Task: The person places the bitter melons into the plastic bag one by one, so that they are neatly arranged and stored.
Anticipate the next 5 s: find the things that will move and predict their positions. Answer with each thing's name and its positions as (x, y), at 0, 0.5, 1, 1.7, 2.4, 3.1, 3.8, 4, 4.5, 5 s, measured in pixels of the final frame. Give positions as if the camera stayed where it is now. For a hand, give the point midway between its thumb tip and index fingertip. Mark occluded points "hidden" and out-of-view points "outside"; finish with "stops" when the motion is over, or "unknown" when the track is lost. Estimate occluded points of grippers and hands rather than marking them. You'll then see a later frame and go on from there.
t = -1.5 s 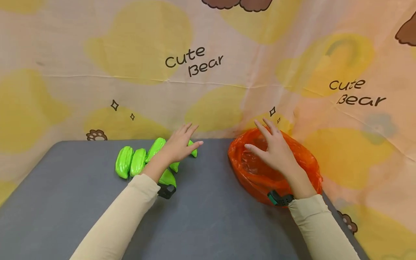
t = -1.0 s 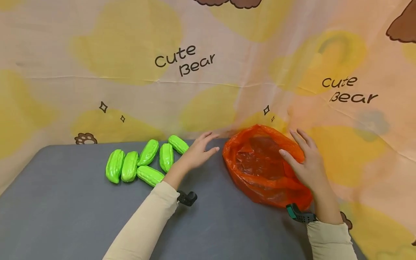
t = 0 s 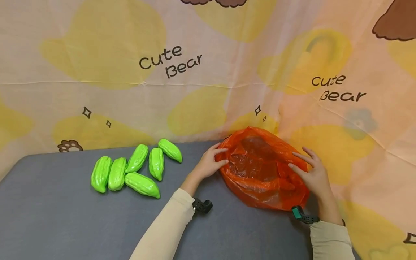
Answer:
red plastic bag: (263, 169) (254, 170) (243, 172) (238, 172) (241, 171) stops
green bitter melon: (170, 150) (170, 150) (170, 150) (170, 150) (170, 150) (173, 150) (177, 155) (177, 156) (179, 153) (181, 149)
left hand: (225, 155) (213, 150) (202, 148) (198, 152) (176, 150) (179, 154) (181, 156) (181, 156) (182, 154) (183, 147)
right hand: (289, 160) (282, 160) (278, 165) (267, 163) (271, 158) (272, 157) stops

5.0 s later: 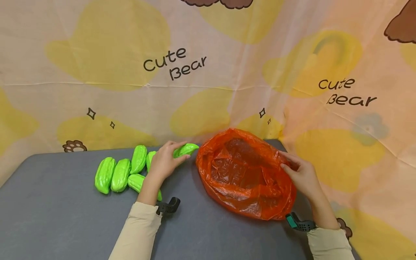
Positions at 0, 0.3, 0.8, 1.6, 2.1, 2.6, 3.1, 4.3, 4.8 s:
green bitter melon: (184, 152) (186, 152) (195, 146) (209, 147) (212, 149) (216, 155) (217, 158) (216, 164) (217, 164)
left hand: (186, 149) (188, 147) (196, 139) (209, 136) (211, 139) (215, 145) (218, 149) (218, 156) (217, 156)

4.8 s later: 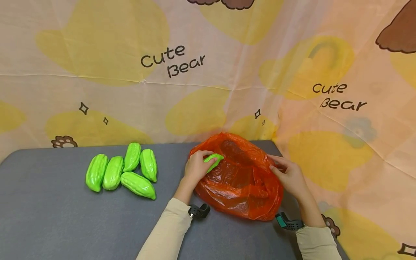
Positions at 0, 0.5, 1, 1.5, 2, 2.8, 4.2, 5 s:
left hand: (213, 156) (211, 152) (206, 149) (192, 146) (176, 145) (157, 143) (154, 152) (157, 156)

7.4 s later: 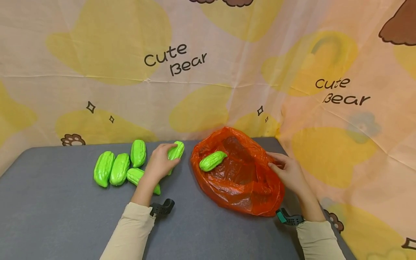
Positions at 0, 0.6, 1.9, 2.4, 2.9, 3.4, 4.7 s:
green bitter melon: (174, 156) (187, 152) (219, 153) (221, 157) (222, 159) (226, 163) (225, 167)
left hand: (175, 152) (188, 149) (222, 153) (223, 157) (224, 159) (225, 161) (225, 166)

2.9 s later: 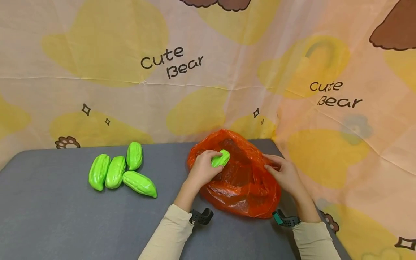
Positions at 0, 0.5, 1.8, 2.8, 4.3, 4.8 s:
green bitter melon: (218, 161) (222, 165) (222, 169) stops
left hand: (221, 161) (222, 163) (222, 168) (219, 166) (154, 170) (145, 182)

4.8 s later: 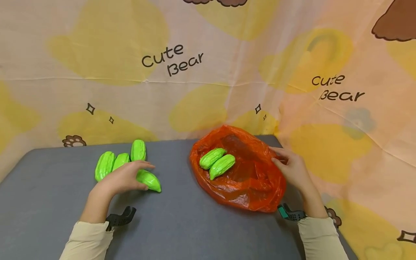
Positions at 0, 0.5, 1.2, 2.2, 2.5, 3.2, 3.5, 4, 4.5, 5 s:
green bitter melon: (146, 180) (150, 177) (151, 176) (156, 174) (161, 168) (189, 150) (201, 147) (219, 149) (228, 152) (232, 159)
left hand: (149, 179) (151, 178) (150, 177) (153, 174) (158, 168) (188, 150) (200, 146) (216, 148) (227, 152) (232, 160)

